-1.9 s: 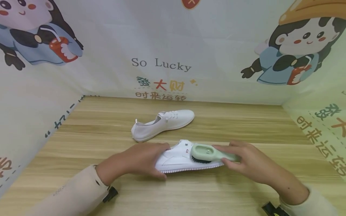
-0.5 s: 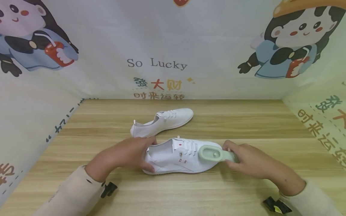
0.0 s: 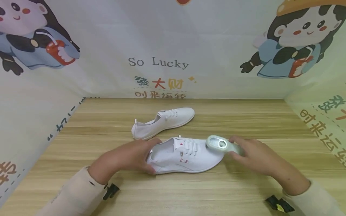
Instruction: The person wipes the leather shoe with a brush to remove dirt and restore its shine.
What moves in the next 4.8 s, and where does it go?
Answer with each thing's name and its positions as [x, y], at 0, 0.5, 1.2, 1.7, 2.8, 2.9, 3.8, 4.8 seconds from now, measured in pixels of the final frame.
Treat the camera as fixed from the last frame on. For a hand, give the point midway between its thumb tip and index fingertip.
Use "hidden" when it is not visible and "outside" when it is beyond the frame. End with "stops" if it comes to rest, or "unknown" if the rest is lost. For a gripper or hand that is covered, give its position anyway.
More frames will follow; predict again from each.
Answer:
light green shoe brush: [225, 145] [221, 153] [227, 147] [220, 153] [223, 156] [222, 152] [224, 156] [229, 145]
right hand: [221, 145] [218, 152] [221, 147] [215, 151] [217, 154] [217, 151] [217, 153] [223, 144]

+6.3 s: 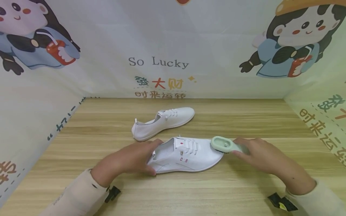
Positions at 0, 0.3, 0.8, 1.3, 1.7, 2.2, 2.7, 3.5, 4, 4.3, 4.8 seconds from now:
light green shoe brush: [229, 146] [229, 150] [227, 150] [228, 147] [222, 159] [225, 154] [226, 141] [223, 151] [227, 141] stops
right hand: [223, 144] [221, 150] [220, 148] [222, 146] [215, 156] [217, 152] [219, 141] [216, 151] [221, 141] stops

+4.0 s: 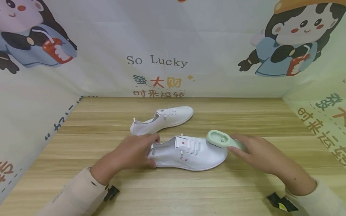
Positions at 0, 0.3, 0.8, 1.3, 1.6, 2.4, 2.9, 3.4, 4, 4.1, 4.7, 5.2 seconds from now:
light green shoe brush: [225, 140] [225, 141] [226, 141] [226, 142] [227, 140] [226, 138] [229, 133] [226, 139] [225, 141] [225, 142] [220, 145] [213, 147]
left hand: [155, 153] [153, 153] [149, 154] [149, 157] [154, 154] [161, 153] [166, 148] [160, 145] [158, 139] [158, 140] [156, 144] [158, 145]
right hand: [220, 140] [220, 140] [220, 140] [220, 139] [221, 138] [219, 137] [222, 133] [220, 138] [218, 141] [218, 141] [215, 144] [209, 145]

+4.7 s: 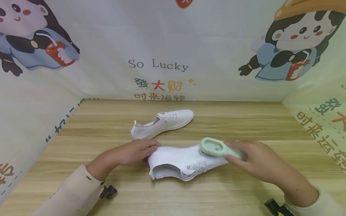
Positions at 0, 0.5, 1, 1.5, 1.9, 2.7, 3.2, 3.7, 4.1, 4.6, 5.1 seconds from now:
light green shoe brush: [221, 149] [214, 150] [197, 156] [187, 157] [197, 156] [201, 156] [180, 162] [182, 161] [198, 155] [208, 153] [195, 155]
right hand: [215, 147] [209, 148] [193, 153] [185, 154] [194, 152] [197, 153] [178, 157] [180, 157] [195, 152] [204, 150] [192, 152]

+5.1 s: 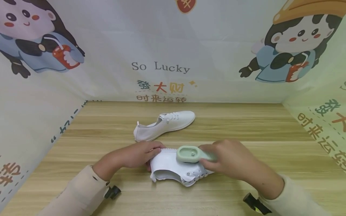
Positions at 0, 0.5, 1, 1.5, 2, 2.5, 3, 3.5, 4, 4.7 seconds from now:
light green shoe brush: [197, 155] [191, 156] [200, 154] [208, 153] [197, 155] [185, 158] [194, 155] [214, 153] [218, 153] [192, 157]
right hand: [194, 152] [188, 152] [197, 151] [204, 151] [194, 152] [183, 154] [191, 152] [209, 151] [212, 152] [190, 154]

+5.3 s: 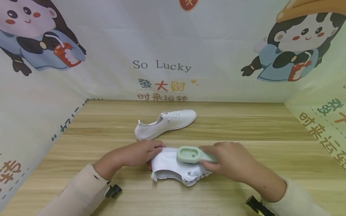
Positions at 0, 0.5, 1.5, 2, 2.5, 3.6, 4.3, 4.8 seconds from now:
light green shoe brush: [197, 155] [213, 153] [196, 156] [189, 157] [206, 155] [192, 159] [195, 152] [214, 147]
right hand: [194, 152] [209, 150] [193, 152] [188, 154] [203, 152] [189, 155] [192, 151] [211, 148]

